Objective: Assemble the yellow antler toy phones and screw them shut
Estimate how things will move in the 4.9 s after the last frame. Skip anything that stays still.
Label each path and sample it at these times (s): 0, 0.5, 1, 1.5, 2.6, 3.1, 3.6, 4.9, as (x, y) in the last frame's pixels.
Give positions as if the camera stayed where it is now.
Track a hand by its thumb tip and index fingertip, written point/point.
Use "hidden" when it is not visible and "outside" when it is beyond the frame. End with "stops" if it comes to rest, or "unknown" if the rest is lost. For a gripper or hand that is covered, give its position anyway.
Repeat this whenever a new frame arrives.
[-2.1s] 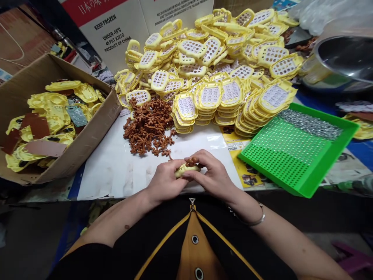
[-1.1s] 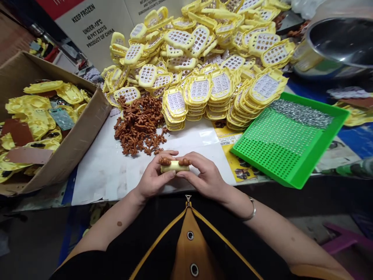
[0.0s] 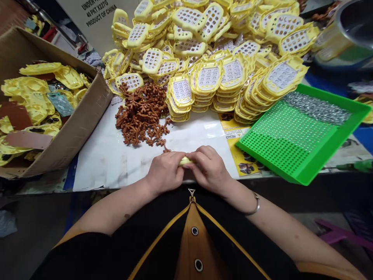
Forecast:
yellow toy phone with antlers: (185, 162) (185, 164) (181, 164) (186, 155) (168, 153) (177, 148) (222, 159) (222, 148)
electric screwdriver: (363, 166) (363, 166) (363, 166) (363, 166) (363, 166) (363, 166) (363, 166) outside
left hand: (180, 167)/(187, 161) (179, 168)/(188, 163) (177, 169)/(183, 160) (180, 162)/(180, 155) (160, 139)/(171, 141) (182, 153)/(178, 143) (233, 157)/(229, 152) (229, 148)/(230, 141)
right hand: (187, 163)/(186, 162) (185, 163)/(186, 162) (184, 167)/(185, 158) (190, 160)/(200, 143) (167, 169)/(182, 157) (172, 162)/(182, 156) outside outside

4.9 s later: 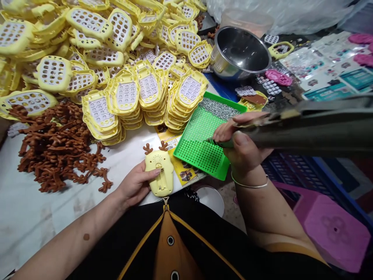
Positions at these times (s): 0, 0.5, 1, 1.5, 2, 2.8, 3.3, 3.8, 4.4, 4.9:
yellow toy phone with antlers: (159, 171) (161, 175) (160, 178) (159, 174) (160, 173) (159, 181) (158, 182) (156, 178) (156, 165) (154, 161)
electric screwdriver: (303, 128) (263, 175) (263, 177) (298, 154) (305, 122) (247, 170) (243, 170) (274, 184) (303, 125) (293, 154)
left hand: (163, 171)/(166, 159) (167, 175)/(168, 161) (166, 177)/(168, 163) (165, 171)/(167, 158) (166, 170)/(167, 158) (167, 179)/(169, 168) (165, 181)/(167, 170) (161, 173)/(165, 163) (156, 160)/(155, 148) (153, 157)/(152, 148)
right hand: (237, 135)/(236, 124) (215, 198)/(208, 167) (169, 194)/(175, 179) (245, 168)/(242, 142) (230, 130)/(228, 119) (172, 204)/(164, 179) (148, 203)/(152, 183) (200, 214)/(188, 180) (232, 136)/(231, 125) (249, 162)/(245, 144)

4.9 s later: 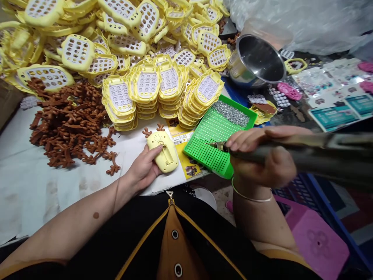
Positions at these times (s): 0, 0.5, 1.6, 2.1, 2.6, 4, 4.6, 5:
yellow toy phone with antlers: (163, 151) (162, 152) (164, 152) (163, 152) (163, 154) (118, 184) (110, 199) (112, 202)
electric screwdriver: (303, 154) (272, 183) (300, 128) (306, 129) (262, 200) (300, 202) stops
left hand: (164, 147)/(162, 139) (165, 147)/(162, 140) (167, 147)/(164, 139) (167, 148)/(163, 139) (167, 149)/(162, 139) (101, 152)/(120, 179) (112, 212)/(112, 194) (109, 210)/(110, 196)
right hand: (268, 152)/(266, 136) (208, 187)/(204, 170) (244, 129)/(241, 119) (250, 131)/(247, 122) (197, 215)/(190, 191) outside/(211, 271) (118, 214)/(122, 181) (124, 209)/(121, 195)

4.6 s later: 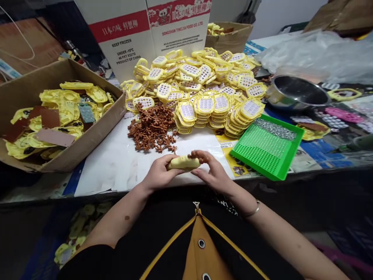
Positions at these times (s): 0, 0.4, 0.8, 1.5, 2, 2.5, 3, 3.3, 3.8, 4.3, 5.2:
yellow toy phone with antlers: (185, 163) (180, 170) (180, 175) hidden hidden hidden hidden hidden hidden hidden hidden
yellow phone back shell: hidden hidden hidden hidden (40, 124) (147, 137) (171, 155) (159, 143) (157, 147) (169, 152) (175, 155)
green and brown circuit board: hidden hidden hidden hidden (59, 133) (146, 147) (182, 178) (178, 169) (173, 172) (193, 166) hidden
small round black speaker: hidden hidden hidden hidden hidden (159, 147) (168, 155) (173, 159) (174, 159) (178, 146) (182, 143)
left hand: (186, 171)/(183, 162) (178, 174)/(180, 164) (177, 177)/(182, 174) (44, 140)/(30, 135) (48, 126)/(40, 117) (138, 141)/(134, 133) (161, 149)/(180, 152) (145, 143)/(163, 138) (146, 154)/(163, 141) (159, 156)/(175, 154) (166, 156)/(181, 153)
right hand: (194, 169)/(192, 154) (189, 176)/(185, 168) (184, 178)/(180, 171) (167, 183)/(166, 183) (161, 176)/(161, 178) (160, 134)/(156, 138) (180, 143)/(175, 149) (186, 144)/(172, 149) (172, 165)/(170, 153) (184, 153)/(178, 141) (186, 148)/(182, 142)

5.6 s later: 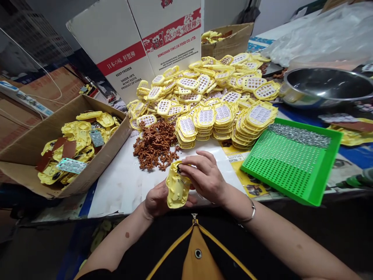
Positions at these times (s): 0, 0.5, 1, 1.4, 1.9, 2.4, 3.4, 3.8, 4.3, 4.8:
yellow phone back shell: (178, 185) (180, 181) (182, 179) (171, 180) (175, 192) (177, 191) stops
green and brown circuit board: hidden hidden hidden (186, 182) (189, 170) (188, 162) (183, 169) (184, 166) (185, 166) (179, 185)
small round black speaker: (179, 168) (181, 165) (181, 168) (168, 168) (176, 177) (177, 177) (180, 177) (176, 177) stops
left hand: (168, 190)/(187, 180) (172, 185)/(189, 175) (176, 191)/(186, 170) (172, 164)/(173, 166) (174, 168)/(182, 177) (184, 178)/(183, 179) (188, 181)/(183, 178) (183, 181)/(185, 178) (181, 180)/(182, 178) (181, 181)/(183, 177)
right hand: (185, 172)/(179, 168) (189, 167)/(183, 165) (184, 170)/(182, 160) (182, 197)/(175, 161) (186, 175)/(185, 176) (181, 162)/(189, 151) (183, 171)/(187, 170) (185, 165)/(191, 167) (187, 166)/(193, 166) (186, 191)/(185, 195)

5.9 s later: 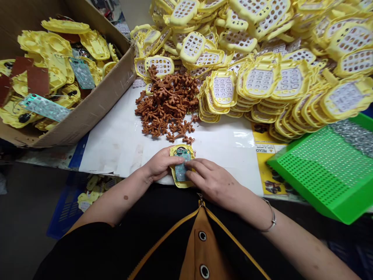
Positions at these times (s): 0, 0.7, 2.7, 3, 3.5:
yellow phone back shell: (182, 166) (181, 162) (247, 167) (263, 165) (257, 161)
green and brown circuit board: (182, 166) (185, 165) (246, 170) (262, 166) (257, 163)
small round black speaker: (182, 151) (183, 147) (256, 153) (270, 151) (263, 148)
left hand: (188, 161)/(192, 153) (191, 161)/(192, 145) (264, 174)/(257, 159) (286, 172)/(275, 155) (281, 166)/(264, 152)
right hand: (194, 175)/(185, 175) (182, 178)/(182, 154) outside outside outside

